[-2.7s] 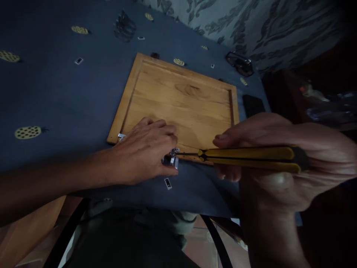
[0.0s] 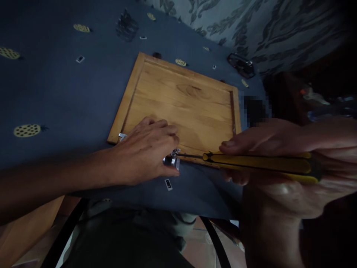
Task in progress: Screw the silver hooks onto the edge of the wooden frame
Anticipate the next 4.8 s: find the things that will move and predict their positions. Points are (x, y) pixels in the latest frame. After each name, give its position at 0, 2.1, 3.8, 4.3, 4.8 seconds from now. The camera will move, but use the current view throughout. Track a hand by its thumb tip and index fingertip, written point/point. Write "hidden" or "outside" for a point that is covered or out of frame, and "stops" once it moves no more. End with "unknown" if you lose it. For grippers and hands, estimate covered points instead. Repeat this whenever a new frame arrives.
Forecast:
yellow and black screwdriver: (250, 163) (247, 162) (247, 161) (240, 157) (241, 160)

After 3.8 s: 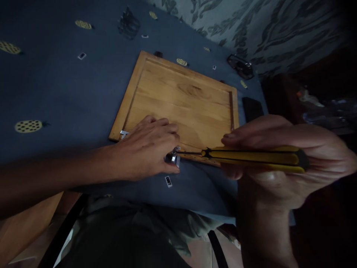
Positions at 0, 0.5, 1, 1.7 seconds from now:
yellow and black screwdriver: (245, 156) (239, 153) (240, 155) (242, 159)
right hand: (238, 168)/(248, 139) (235, 165)/(239, 133) unknown

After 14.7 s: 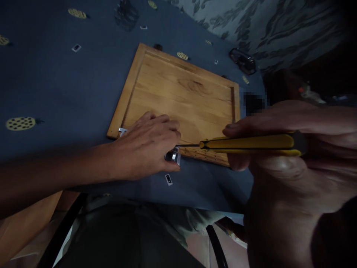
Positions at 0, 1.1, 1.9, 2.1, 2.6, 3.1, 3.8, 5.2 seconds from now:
yellow and black screwdriver: (243, 144) (242, 141) (243, 142) (243, 142) (242, 142) (242, 140) (242, 140) (239, 136)

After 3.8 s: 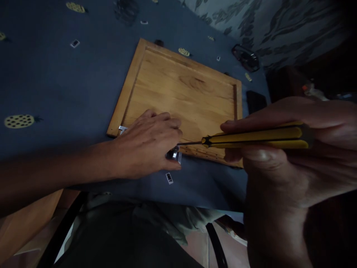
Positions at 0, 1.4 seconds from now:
right hand: (224, 140)/(235, 117) (234, 132)/(233, 114)

